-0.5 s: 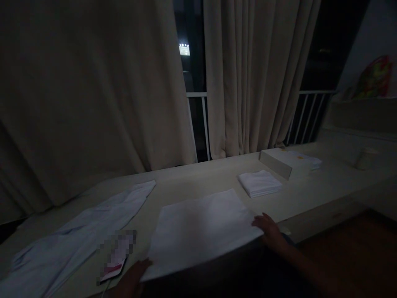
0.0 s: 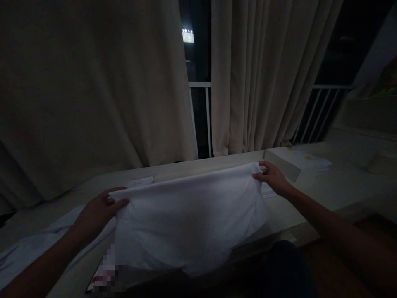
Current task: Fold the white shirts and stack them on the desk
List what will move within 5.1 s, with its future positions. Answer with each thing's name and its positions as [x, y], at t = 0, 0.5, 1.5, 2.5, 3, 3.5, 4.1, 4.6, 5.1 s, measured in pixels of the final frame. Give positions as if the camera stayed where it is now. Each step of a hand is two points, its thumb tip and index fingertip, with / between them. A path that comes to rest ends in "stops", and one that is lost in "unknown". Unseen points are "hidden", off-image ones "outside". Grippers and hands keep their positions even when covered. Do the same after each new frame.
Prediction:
white collared shirt: [191, 219] [199, 210] [198, 214] [198, 212] [194, 216] [194, 218] [195, 218] [197, 216] [198, 214]
right hand: [253, 175]/[255, 165] [230, 187]/[231, 181] [237, 214]/[238, 203] [169, 204]/[166, 200] [164, 200]/[158, 200] [162, 205]/[158, 206] [164, 204]/[158, 202] [161, 208]/[160, 207] [159, 213]/[159, 209]

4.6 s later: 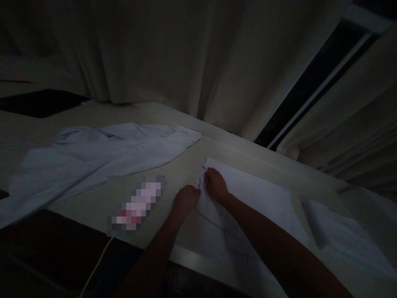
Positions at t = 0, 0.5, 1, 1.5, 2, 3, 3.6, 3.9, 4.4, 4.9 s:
white collared shirt: [242, 215] [243, 214] [242, 215] [242, 215] [242, 215] [247, 214] [257, 217] [256, 213] [249, 212] [251, 212]
left hand: [199, 191]/[197, 198] [197, 188]/[197, 187] [205, 200]/[198, 185] [208, 198]/[199, 183] [245, 239]/[245, 215] [245, 234]/[243, 214] [322, 249]/[313, 236] [322, 247]/[314, 240] [308, 232]/[303, 222] [301, 236]/[296, 217]
right hand: [206, 177]/[204, 174] [201, 181]/[200, 174] [198, 177]/[200, 167] [252, 186]/[253, 171] [293, 236]/[295, 223] [306, 226]/[304, 229] unknown

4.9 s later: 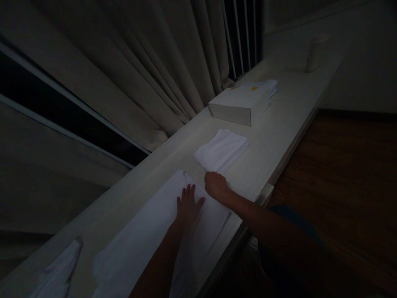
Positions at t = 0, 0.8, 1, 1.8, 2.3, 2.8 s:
white collared shirt: [165, 239] [175, 227] [175, 227] [174, 230] [173, 230] [171, 232]
left hand: [203, 197]/[194, 186] [179, 175]/[183, 170] [181, 175]/[184, 171] [184, 180]/[185, 172] [185, 181]/[183, 171] [193, 184]/[191, 174]

